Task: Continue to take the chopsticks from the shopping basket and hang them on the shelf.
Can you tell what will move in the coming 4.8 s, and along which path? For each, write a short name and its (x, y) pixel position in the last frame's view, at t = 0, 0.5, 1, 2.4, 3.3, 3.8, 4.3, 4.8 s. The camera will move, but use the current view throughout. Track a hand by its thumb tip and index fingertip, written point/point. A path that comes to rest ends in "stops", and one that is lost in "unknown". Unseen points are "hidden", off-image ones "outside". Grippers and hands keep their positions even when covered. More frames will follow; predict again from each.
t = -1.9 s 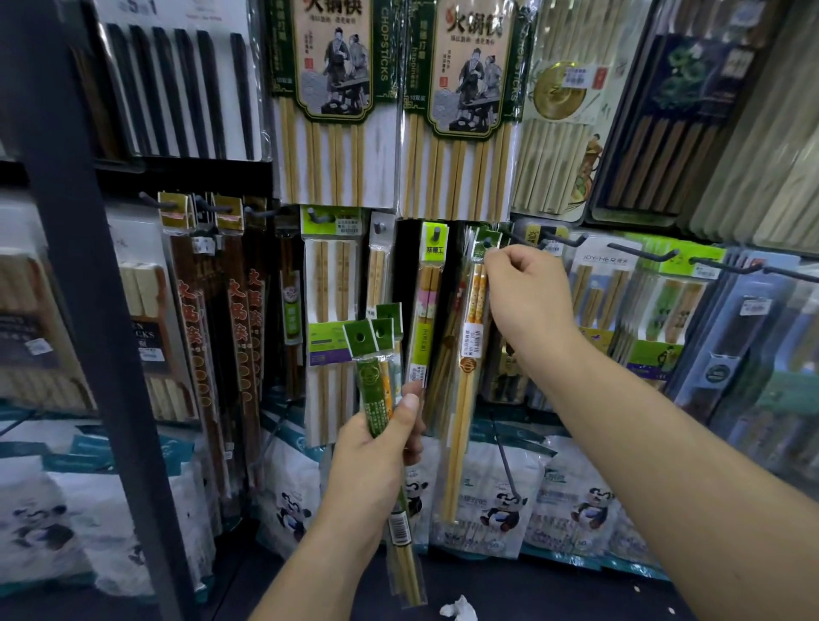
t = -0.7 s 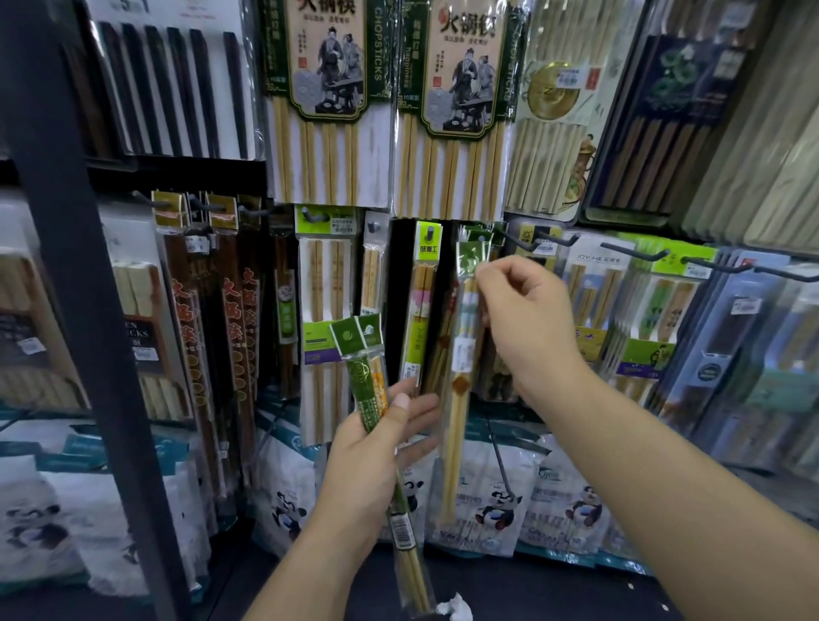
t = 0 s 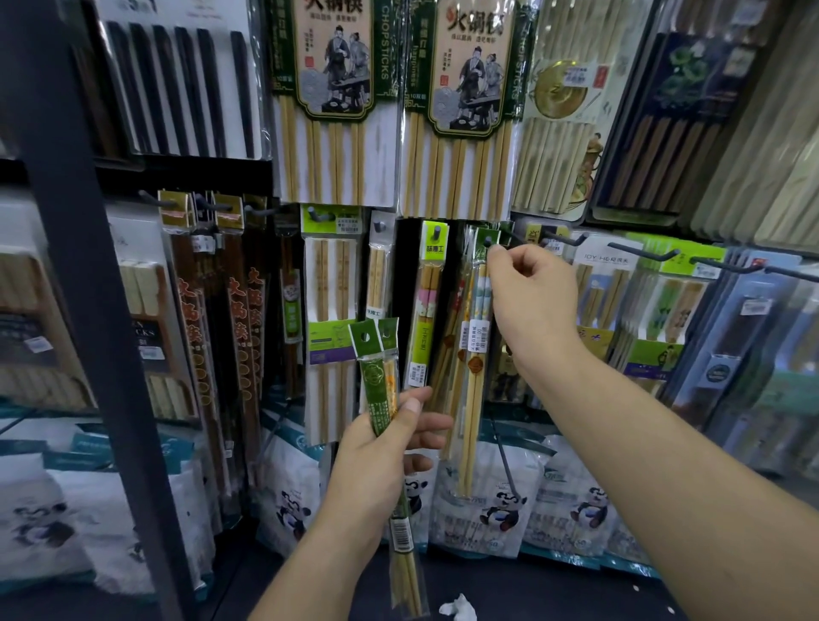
blue-patterned chopstick pack: (475, 359) (468, 348) (467, 341) hidden hidden hidden hidden hidden
orange-patterned chopstick pack: (399, 455) (400, 458) (405, 457) (471, 335) hidden hidden hidden hidden
green-backed chopstick pack: (389, 464) (390, 465) (396, 463) (424, 448) (476, 352) (467, 340) stops
left hand: (410, 400)/(428, 390) (409, 400)/(429, 392) (426, 390)/(433, 402) (422, 382)/(435, 400) (470, 325)/(471, 324) (491, 301)/(454, 282) (480, 311)/(452, 302) (483, 274)/(454, 258)
right hand: (499, 246)/(499, 280) (477, 248)/(489, 269) (463, 278)/(477, 307) (458, 315)/(453, 335) (492, 250)/(505, 302) (496, 307)/(487, 292) (486, 314)/(457, 310) (503, 271)/(484, 254)

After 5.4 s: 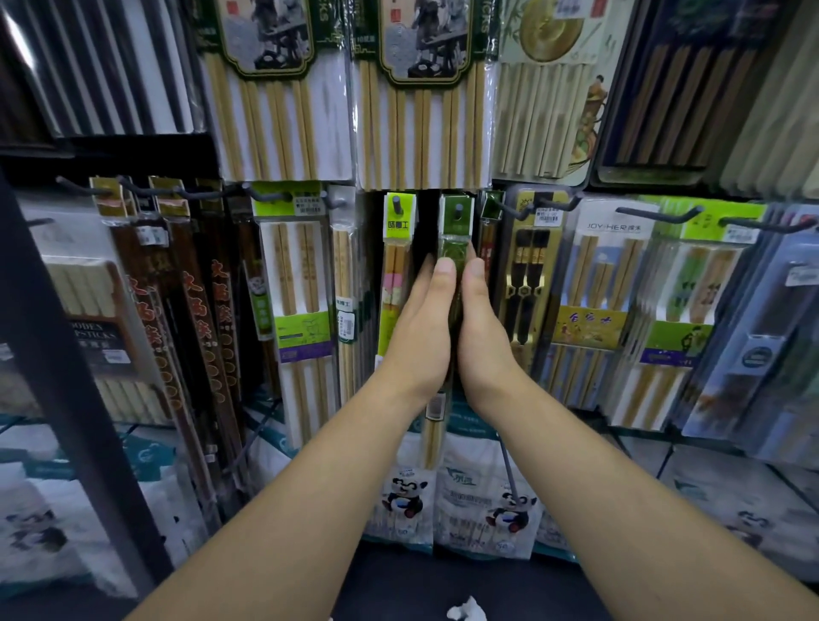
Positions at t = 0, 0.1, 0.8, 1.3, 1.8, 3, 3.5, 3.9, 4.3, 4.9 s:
green-backed chopstick pack: (448, 327) (448, 326) hidden hidden hidden hidden hidden hidden hidden (458, 285)
left hand: (450, 259)/(448, 251) (451, 290)/(439, 281) outside outside outside outside outside outside outside (386, 575)/(396, 565)
right hand: (467, 258)/(456, 242) (488, 284)/(475, 261) outside outside outside outside outside outside outside outside/(403, 608)

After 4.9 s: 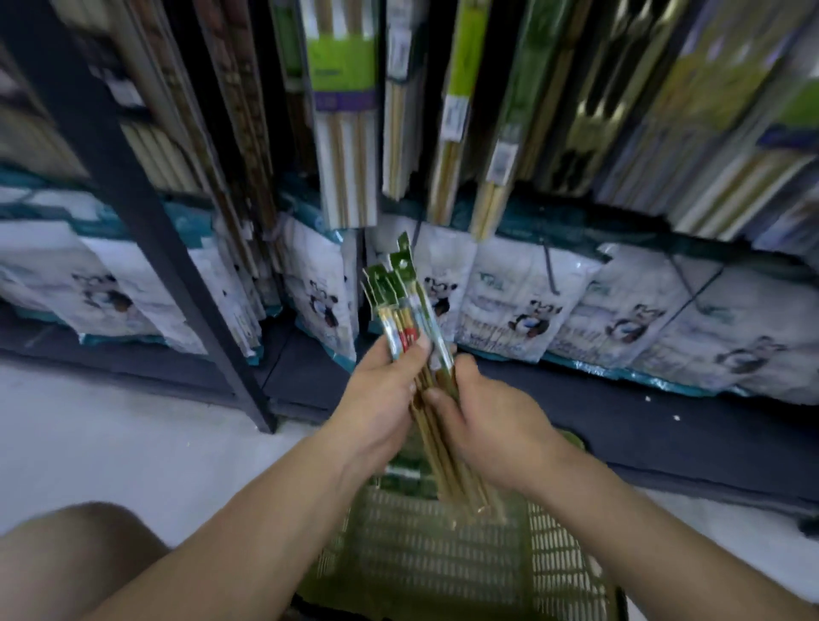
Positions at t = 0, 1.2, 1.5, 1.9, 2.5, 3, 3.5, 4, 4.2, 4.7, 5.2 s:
bunch of green-topped chopstick packs: (429, 384) (517, 243) (523, 232) (511, 209) (506, 217) (509, 215) (518, 207) (494, 210) (488, 219) (487, 221) (480, 223)
green-backed chopstick pack: hidden (556, 248) (609, 205) (651, 85) (631, 87) (612, 65) outside hidden hidden hidden hidden
blue-patterned chopstick pack: hidden (520, 246) (538, 233) (521, 214) (518, 222) (519, 220) (534, 203) (592, 107) (594, 116) outside hidden
green-backed chopstick pack: hidden hidden hidden hidden hidden hidden hidden (521, 186) (510, 200) (524, 191) (630, 106)
left hand: (423, 340)/(431, 335) (559, 198)/(543, 171) (576, 195)/(556, 156) (569, 150)/(523, 132) (547, 171)/(529, 160) (548, 160)/(534, 143) (571, 140)/(541, 147) (527, 118)/(530, 145) (515, 135)/(515, 160) (525, 144)/(526, 152) (508, 143)/(515, 154)
right hand: (424, 393)/(437, 366) (574, 135)/(587, 120) (675, 7)/(649, 40) outside outside outside (577, 18)/(569, 36) outside outside outside/(549, 56) outside

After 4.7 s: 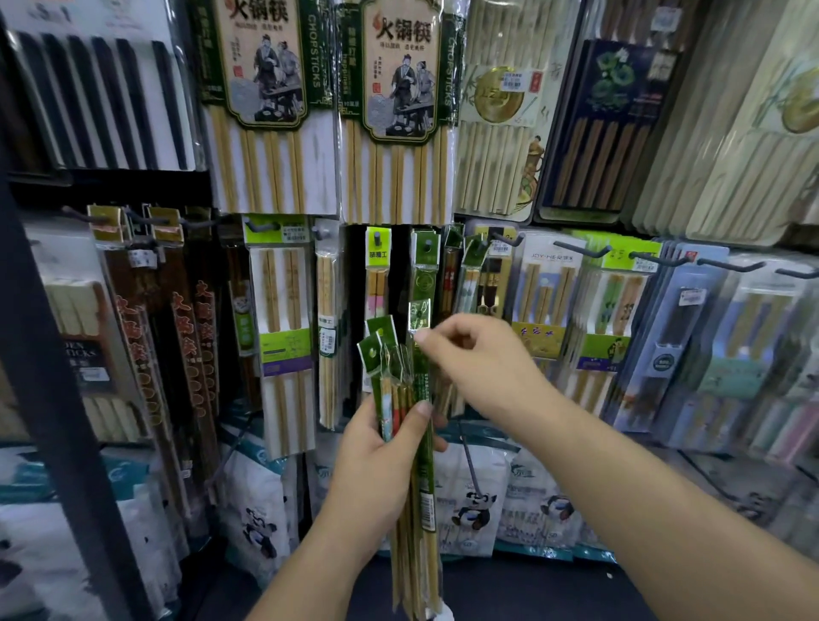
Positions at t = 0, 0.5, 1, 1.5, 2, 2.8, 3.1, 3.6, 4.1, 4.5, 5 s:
bunch of green-topped chopstick packs: (403, 461) (398, 462) (398, 463) (406, 465) (398, 466) (396, 465) (395, 465) (400, 469) (386, 476) (389, 476) (404, 477)
green-backed chopstick pack: (424, 442) (479, 380) (474, 380) (467, 313) hidden hidden hidden hidden hidden hidden hidden
green-backed chopstick pack: hidden hidden hidden (423, 455) (456, 388) (457, 378) (462, 355) (465, 313) hidden hidden hidden
orange-patterned chopstick pack: hidden hidden hidden hidden hidden hidden hidden (421, 462) (474, 367) (466, 352) (464, 326)
left hand: (421, 402)/(423, 405) (409, 399)/(416, 405) (412, 400)/(420, 400) (427, 404)/(426, 393) (407, 398)/(416, 394) (407, 399)/(417, 388) (412, 403)/(429, 412) (423, 407)/(435, 395) (407, 403)/(416, 387) (409, 406)/(418, 382) (419, 409)/(436, 403)
right hand: (417, 326)/(425, 350) (491, 258)/(483, 280) (489, 257)/(493, 296) (416, 333)/(416, 354) (477, 271)/(463, 296) (493, 249)/(500, 291) (481, 285)/(483, 313) (412, 343)/(413, 366) (493, 243)/(494, 280) (492, 262)/(497, 302) (412, 362)/(418, 391)

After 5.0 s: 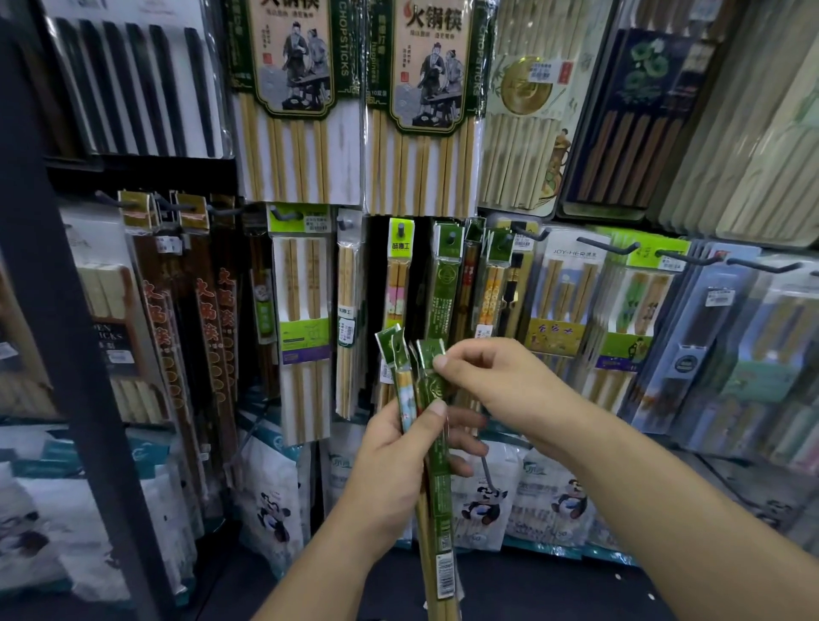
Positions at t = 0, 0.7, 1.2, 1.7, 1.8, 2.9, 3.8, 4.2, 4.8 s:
green-backed chopstick pack: (440, 487) (478, 361) (491, 344) hidden hidden hidden hidden hidden hidden
green-backed chopstick pack: hidden hidden (443, 486) (479, 387) (489, 366) (477, 338) (492, 271) hidden hidden
blue-patterned chopstick pack: (418, 461) (409, 468) (420, 467) (418, 470) (413, 469) hidden (453, 415) (487, 373) (487, 370)
left hand: (438, 401)/(455, 396) (432, 410)/(444, 387) (431, 400)/(440, 385) (425, 398)/(438, 387) (421, 400)/(437, 391) (410, 375)/(433, 401) (418, 386)/(439, 394) stops
right hand: (432, 354)/(438, 383) (514, 247)/(526, 279) (481, 298)/(482, 324) (497, 278)/(489, 290) (516, 247)/(508, 265) (512, 265)/(515, 290) (487, 296)/(463, 323) (516, 253)/(514, 288) (520, 246)/(534, 279)

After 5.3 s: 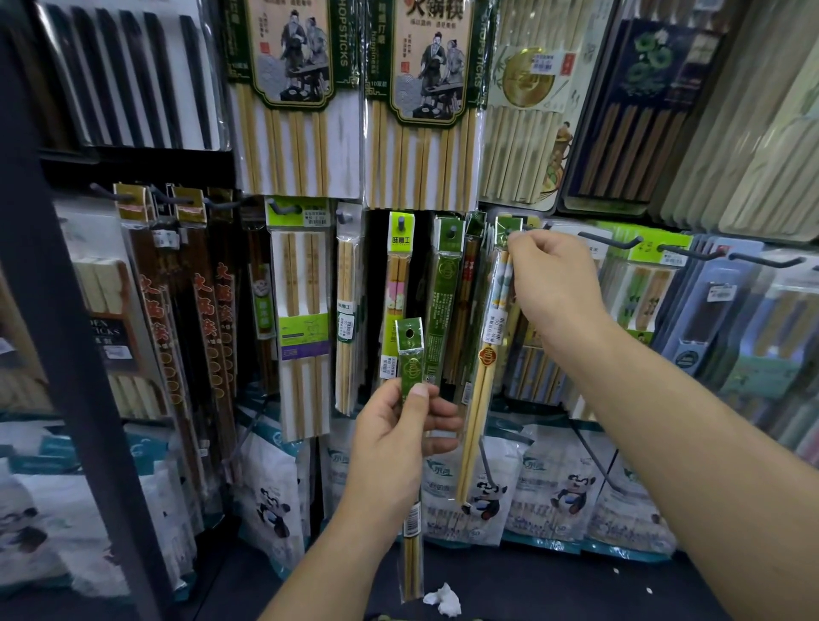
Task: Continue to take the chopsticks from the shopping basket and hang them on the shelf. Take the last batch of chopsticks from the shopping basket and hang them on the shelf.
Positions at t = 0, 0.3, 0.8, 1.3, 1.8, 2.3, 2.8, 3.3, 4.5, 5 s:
bunch of green-topped chopstick packs: (411, 458) (411, 459) (444, 456) (507, 363) (507, 362) (490, 327) (482, 336) (474, 318) (482, 320) (475, 338)
blue-patterned chopstick pack: (486, 361) (497, 363) (490, 313) hidden hidden hidden hidden hidden hidden hidden
left hand: (418, 386)/(438, 393) (417, 385)/(439, 391) (453, 405)/(477, 384) (511, 307)/(521, 290) (503, 304)/(501, 287) (517, 315)/(475, 270) (514, 253)/(456, 251) (487, 250)/(473, 253) (511, 326)/(459, 314) (386, 559)/(401, 554)
right hand: (519, 238)/(524, 270) (519, 242)/(536, 280) (461, 330)/(466, 364) (516, 244)/(508, 266) (518, 234)/(520, 271) (528, 282)/(523, 295) (515, 285)/(500, 274) (499, 294)/(485, 276) (534, 362)/(500, 349) (457, 571)/(452, 588)

